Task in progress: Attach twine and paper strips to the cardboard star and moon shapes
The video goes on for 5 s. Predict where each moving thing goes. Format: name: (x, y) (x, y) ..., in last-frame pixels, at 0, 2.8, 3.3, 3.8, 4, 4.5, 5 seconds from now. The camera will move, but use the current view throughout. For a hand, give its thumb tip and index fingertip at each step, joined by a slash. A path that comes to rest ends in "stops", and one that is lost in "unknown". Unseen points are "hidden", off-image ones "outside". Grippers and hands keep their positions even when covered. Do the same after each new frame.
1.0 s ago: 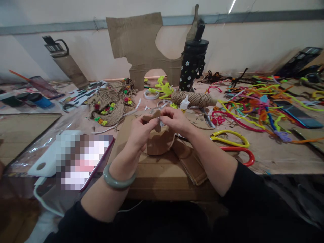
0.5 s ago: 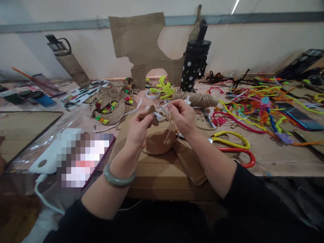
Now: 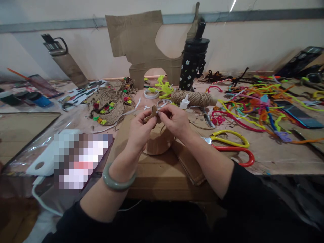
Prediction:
small cardboard star with twine: (154, 114) (149, 116) (152, 122) (153, 124) (153, 120) (152, 100) (153, 103)
white paper strip: hidden (157, 111) (159, 120) (156, 118) (155, 113) (153, 95) (154, 99)
left hand: (161, 117)/(157, 111) (154, 116)/(151, 109) (158, 118)/(152, 115) (156, 126)/(152, 121) (156, 120)/(152, 117) (154, 96)/(149, 97) (157, 100)/(152, 99)

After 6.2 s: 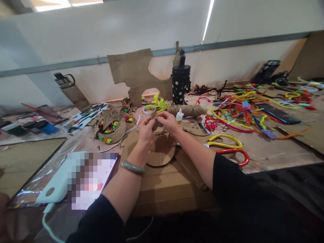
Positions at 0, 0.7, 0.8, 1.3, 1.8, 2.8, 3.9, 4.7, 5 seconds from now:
left hand: (158, 119)/(155, 118) (154, 118)/(149, 118) (153, 119)/(148, 118) (157, 121)/(153, 118) (157, 121)/(154, 118) (159, 122)/(159, 117) stops

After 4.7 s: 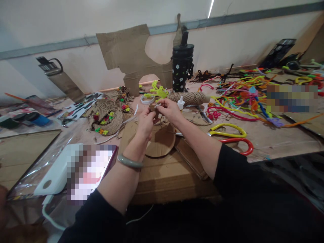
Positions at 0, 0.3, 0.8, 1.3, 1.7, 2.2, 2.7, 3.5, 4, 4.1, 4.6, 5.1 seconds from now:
right hand: (156, 107)/(155, 104) (155, 108)/(155, 105) (155, 108)/(155, 106) (156, 108)/(154, 106) (157, 107)/(157, 101) (156, 107)/(154, 109) (158, 108)/(157, 109) (157, 108)/(157, 109) (158, 107)/(158, 109) (158, 107)/(158, 109) (157, 109)/(156, 111) (156, 107)/(155, 110)

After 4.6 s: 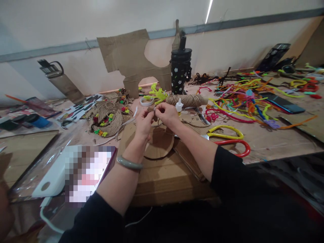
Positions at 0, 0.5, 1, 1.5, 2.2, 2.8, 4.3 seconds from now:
small cardboard star with twine: (152, 111) (151, 112) (151, 112) (151, 112) (154, 114) (155, 116) (157, 117)
right hand: (156, 111)/(155, 113) (155, 109)/(154, 112) (156, 111)/(155, 113) (156, 112)/(155, 114) (159, 109)/(159, 111) (161, 106)/(162, 108) (156, 111)/(157, 112)

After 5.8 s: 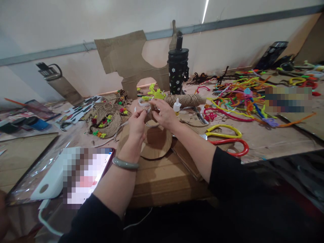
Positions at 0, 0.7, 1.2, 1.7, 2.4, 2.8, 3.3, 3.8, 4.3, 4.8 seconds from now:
white paper strip: (149, 109) (150, 109) (153, 113) (153, 116) (149, 114) (147, 115) (148, 114) (151, 113) (153, 113) (153, 108)
left hand: (149, 109)/(146, 110) (151, 109)/(147, 111) (152, 109)/(151, 110) (156, 113)/(151, 115) (146, 113)/(143, 112) (143, 112)/(140, 112) (144, 108)/(142, 112) (150, 111)/(145, 110) (152, 111)/(150, 111) (151, 112)/(148, 112)
right hand: (156, 112)/(146, 103) (155, 110)/(153, 111) (158, 110)/(154, 110) (157, 112)/(152, 113) (156, 113)/(151, 114) (154, 114)/(149, 116) (154, 114)/(150, 115) (154, 111)/(155, 105) (155, 111)/(154, 102) (154, 106)/(152, 102)

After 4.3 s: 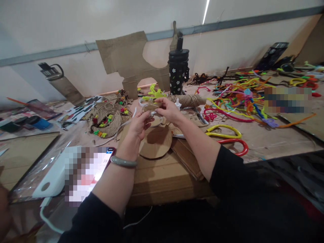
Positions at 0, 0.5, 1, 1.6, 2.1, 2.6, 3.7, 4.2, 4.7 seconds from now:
small cardboard star with twine: (151, 110) (147, 112) (148, 110) (147, 110) (145, 110) (144, 108) (148, 105) (149, 104) (148, 107)
white paper strip: (153, 113) (153, 108) (155, 110) (155, 108) (155, 107) (151, 107) (162, 106) stops
left hand: (152, 111)/(150, 111) (151, 112)/(148, 112) (152, 112)/(148, 111) (151, 112)/(148, 111) (148, 111)/(146, 111) (143, 111)/(143, 111) (152, 109)/(149, 109) (151, 111)/(150, 109) (153, 108)/(147, 108)
right hand: (155, 111)/(154, 102) (154, 106)/(152, 102) (154, 109)/(153, 110) (154, 107)/(155, 111) (154, 106)/(155, 110) (153, 104)/(156, 110) (152, 108)/(156, 109) (153, 105)/(157, 107) (153, 111)/(157, 113)

